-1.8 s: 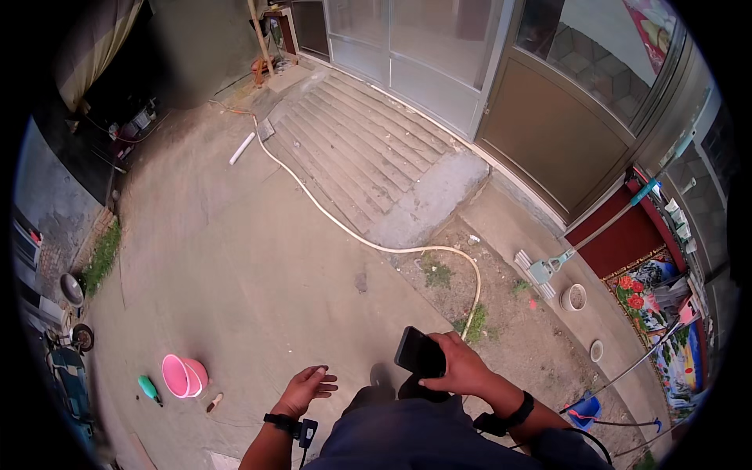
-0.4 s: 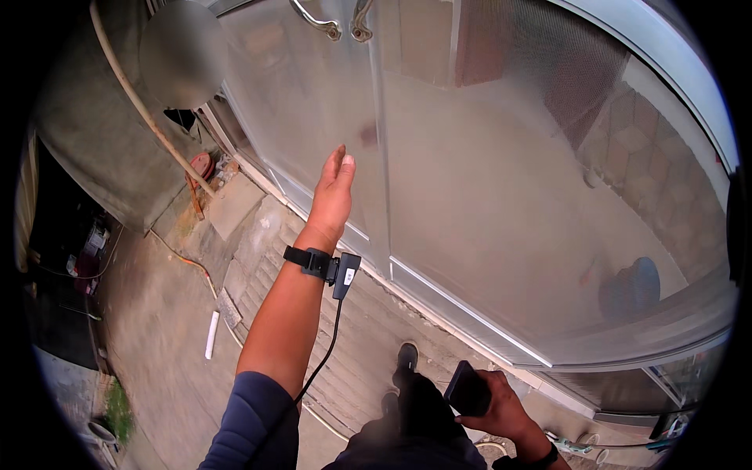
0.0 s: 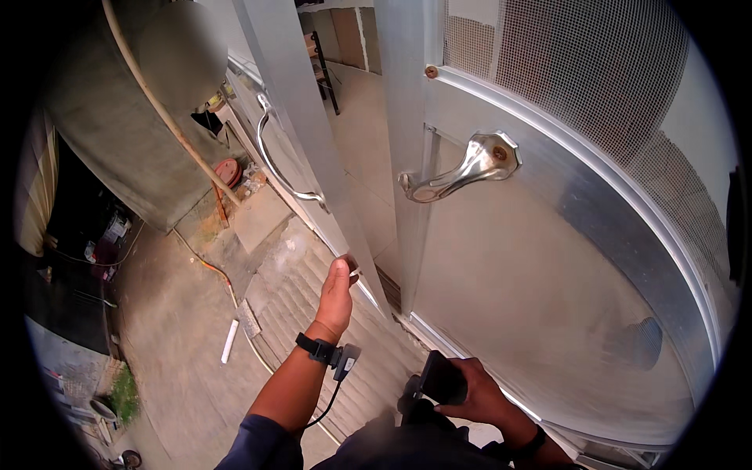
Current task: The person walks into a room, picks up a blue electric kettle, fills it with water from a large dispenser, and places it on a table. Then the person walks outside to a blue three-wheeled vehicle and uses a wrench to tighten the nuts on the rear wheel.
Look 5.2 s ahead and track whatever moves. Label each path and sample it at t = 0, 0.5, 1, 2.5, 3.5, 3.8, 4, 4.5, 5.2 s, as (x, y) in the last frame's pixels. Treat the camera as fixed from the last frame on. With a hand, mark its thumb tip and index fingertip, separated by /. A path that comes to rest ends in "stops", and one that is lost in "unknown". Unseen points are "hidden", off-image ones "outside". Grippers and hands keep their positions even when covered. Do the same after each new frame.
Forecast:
black smartphone: (443, 378) (287, 235) (338, 138) (378, 41) (354, 17) (341, 13) (328, 15) (293, 35) (266, 55)
aluminium-framed screen door: (288, 147) (176, 215) (185, 207) hidden hidden hidden hidden hidden hidden
left hand: (338, 261)/(353, 254) (172, 340)/(180, 335) (229, 316)/(237, 322) (333, 74)/(334, 83) (350, 15)/(350, 19) (336, 14)/(337, 17) (323, 18)/(324, 21) (293, 34)/(294, 37) (271, 53)/(271, 53)
right hand: (439, 408)/(451, 361) (287, 267)/(298, 221) (324, 151)/(347, 131) (376, 44)/(381, 39) (359, 18)/(354, 15) (346, 12)/(341, 10) (334, 11)/(329, 9) (308, 16)/(303, 16) (283, 24)/(278, 26)

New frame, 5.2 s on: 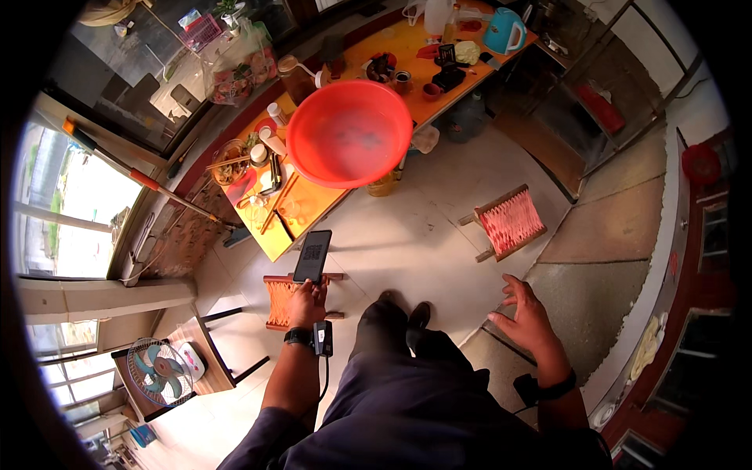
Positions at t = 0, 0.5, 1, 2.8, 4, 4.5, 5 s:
black smartphone: (313, 256) (318, 240) hidden hidden hidden hidden hidden
blue electric kettle: (504, 32) (504, 32) (504, 32) (519, 25) (275, 422) outside outside
left hand: (307, 280)/(311, 279) (326, 252)/(329, 249) (326, 242)/(331, 237) (436, 191)/(430, 201) (417, 429)/(420, 422) outside outside
right hand: (491, 318)/(507, 278) (487, 217)/(489, 189) (485, 172)/(480, 152) (558, 43)/(550, 34) (271, 383)/(267, 383) (233, 455)/(231, 453) outside/(189, 466)

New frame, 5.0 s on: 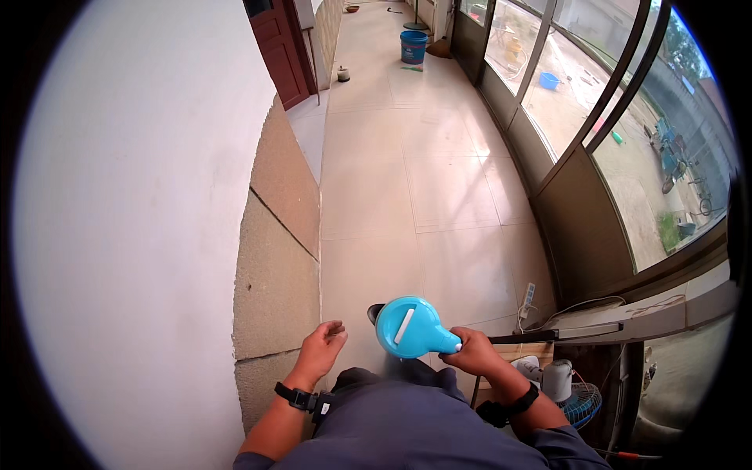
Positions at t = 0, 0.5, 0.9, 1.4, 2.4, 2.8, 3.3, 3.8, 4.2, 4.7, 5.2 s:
blue electric kettle: (410, 327) (390, 131) (379, 74) (328, 45) (200, 54) (170, 61) (163, 79) (158, 83) (151, 83) (147, 81) (158, 71)
left hand: (344, 336)/(340, 325) (383, 132)/(377, 120) (376, 74)/(372, 67) (327, 43)/(320, 41) (214, 44)/(209, 41) (182, 56)/(175, 54) (149, 88)/(144, 89) (143, 111)/(140, 116) (136, 110)/(134, 114) (134, 108)/(134, 111) (150, 88)/(152, 88)
right hand: (442, 356)/(445, 344) (411, 164)/(416, 162) (398, 93)/(400, 93) (344, 53)/(346, 53) (220, 69)/(217, 71) (183, 77)/(182, 79) (171, 82)/(172, 83) (164, 81)/(164, 79) (156, 80)/(156, 79) (149, 82)/(151, 80) (155, 81)/(158, 79)

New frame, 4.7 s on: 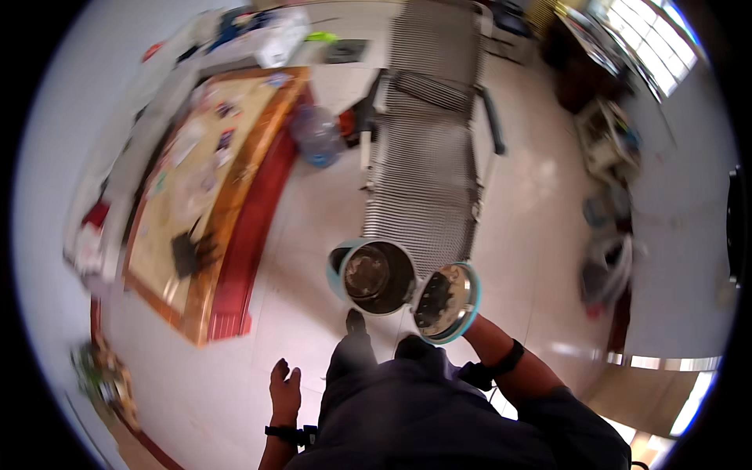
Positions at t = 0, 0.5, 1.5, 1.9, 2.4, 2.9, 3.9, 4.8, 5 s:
blue electric kettle: (378, 277) (491, 312) (627, 275) (641, 229) (643, 210) (636, 202) (636, 207) (630, 211) (628, 211)
left hand: (295, 371)/(281, 361) (370, 289)/(367, 269) (576, 206)/(569, 198) (623, 176)/(619, 171) (633, 186)/(633, 184) (624, 193)/(625, 193) stops
right hand: (418, 326)/(414, 292) (478, 364)/(493, 344) (627, 305)/(630, 299) (645, 250)/(645, 249) (648, 219)/(648, 220) (642, 203)/(641, 205) (641, 205)/(641, 209) (635, 212)/(634, 214) (633, 211)/(632, 213)

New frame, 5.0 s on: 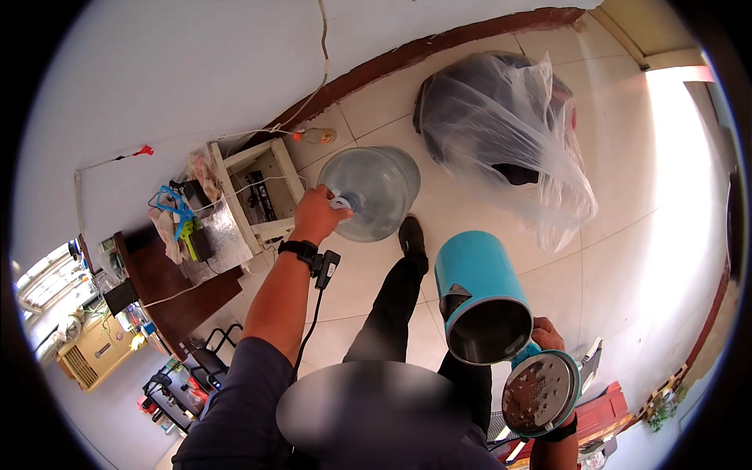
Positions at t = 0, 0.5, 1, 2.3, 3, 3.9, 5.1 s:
blue electric kettle: (484, 301) (490, 299) (492, 302) (441, 257) (489, 269) (506, 276) (520, 266)
large clear water jug: (368, 193) (368, 193) (368, 193) (368, 193) (377, 198) (441, 209) (452, 206)
white jug cap: (340, 203) (338, 202) (353, 241) hidden hidden hidden hidden
left hand: (349, 214)/(329, 200) (346, 212)/(326, 198) (347, 244)/(336, 238) (316, 240)/(306, 209) (367, 231)/(364, 200) (473, 258)/(494, 250) (498, 264)/(509, 259)
right hand: (519, 348)/(522, 342) (520, 347)/(523, 340) (531, 357)/(531, 340) (448, 299)/(459, 288) (482, 301)/(492, 292) (486, 303)/(497, 297) (500, 288)/(511, 284)

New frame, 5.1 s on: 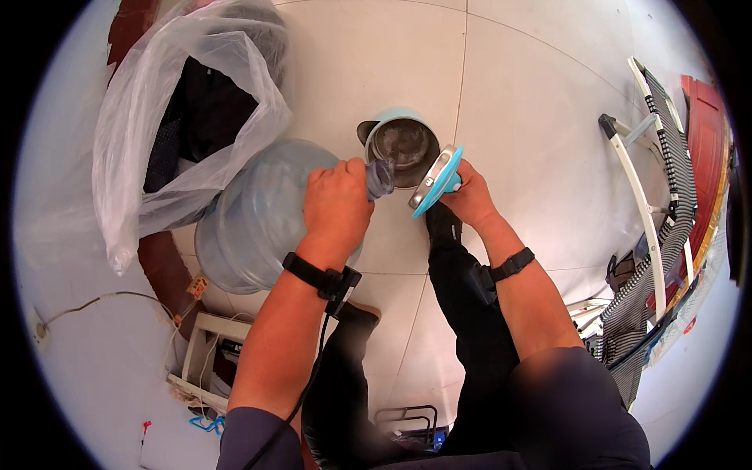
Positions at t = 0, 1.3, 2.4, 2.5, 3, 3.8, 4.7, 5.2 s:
right hand: (435, 192)/(439, 172) (447, 340)/(444, 313) (373, 333)/(371, 321) stops

